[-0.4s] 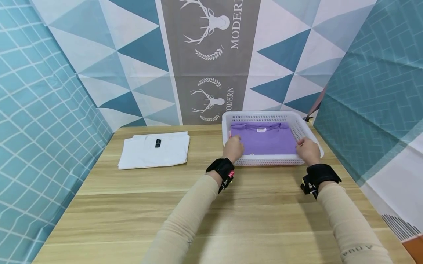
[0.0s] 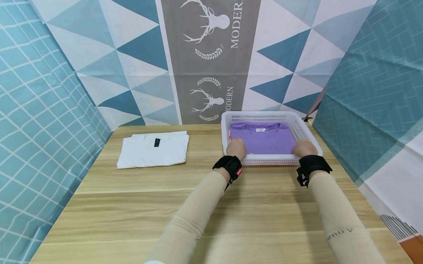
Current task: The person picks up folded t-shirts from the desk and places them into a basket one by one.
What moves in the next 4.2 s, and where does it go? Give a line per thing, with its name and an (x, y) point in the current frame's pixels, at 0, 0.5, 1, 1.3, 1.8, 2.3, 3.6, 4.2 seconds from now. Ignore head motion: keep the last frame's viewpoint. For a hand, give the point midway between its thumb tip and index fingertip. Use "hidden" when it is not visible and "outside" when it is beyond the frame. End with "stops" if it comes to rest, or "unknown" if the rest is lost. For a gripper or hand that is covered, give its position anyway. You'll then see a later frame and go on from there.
left hand: (238, 148) (238, 146) (236, 140) (236, 138) (245, 154) (250, 151) (206, 145) (145, 163)
right hand: (296, 153) (297, 151) (303, 144) (306, 144) (275, 151) (269, 150) (222, 155) (191, 174)

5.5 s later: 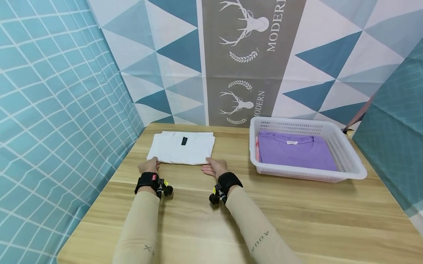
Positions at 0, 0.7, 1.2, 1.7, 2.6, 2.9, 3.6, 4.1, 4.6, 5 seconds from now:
folded white t-shirt: (181, 148) (183, 149) (187, 156) (193, 167) (200, 178) (203, 187) (212, 203) (226, 208) (238, 211) (238, 211)
right hand: (202, 161) (202, 167) (210, 175) (218, 192) (227, 192) (235, 201) (244, 205) (259, 211) (270, 211) (268, 204)

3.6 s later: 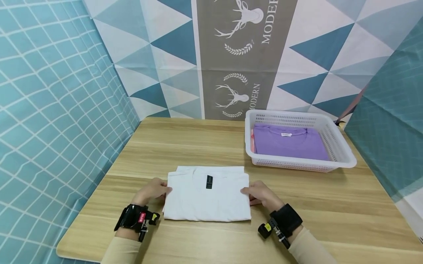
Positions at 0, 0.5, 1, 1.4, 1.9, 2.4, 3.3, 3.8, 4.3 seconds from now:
folded white t-shirt: (208, 194) (222, 198) (233, 201) (234, 201) (233, 201) (233, 201) (234, 199) (234, 198) (236, 193)
left hand: (163, 194) (179, 197) (190, 196) (192, 188) (197, 185) (196, 188) (194, 185) stops
right hand: (239, 195) (254, 201) (265, 201) (263, 194) (261, 195) (262, 193) (266, 189) (268, 191) (271, 189)

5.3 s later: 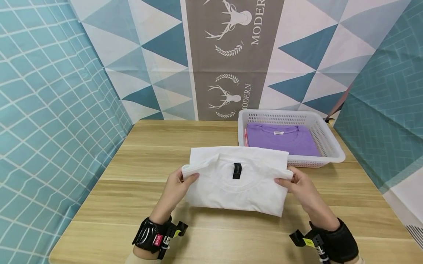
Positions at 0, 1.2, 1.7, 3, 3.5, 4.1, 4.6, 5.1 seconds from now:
folded white t-shirt: (237, 180) (262, 158) (274, 148) (292, 125) (293, 131) (293, 134) (288, 136) (281, 142)
left hand: (193, 174) (216, 149) (226, 139) (251, 116) (255, 127) (257, 130) (254, 132) (258, 138)
right hand: (273, 178) (302, 155) (314, 145) (328, 120) (330, 127) (328, 132) (319, 137) (314, 141)

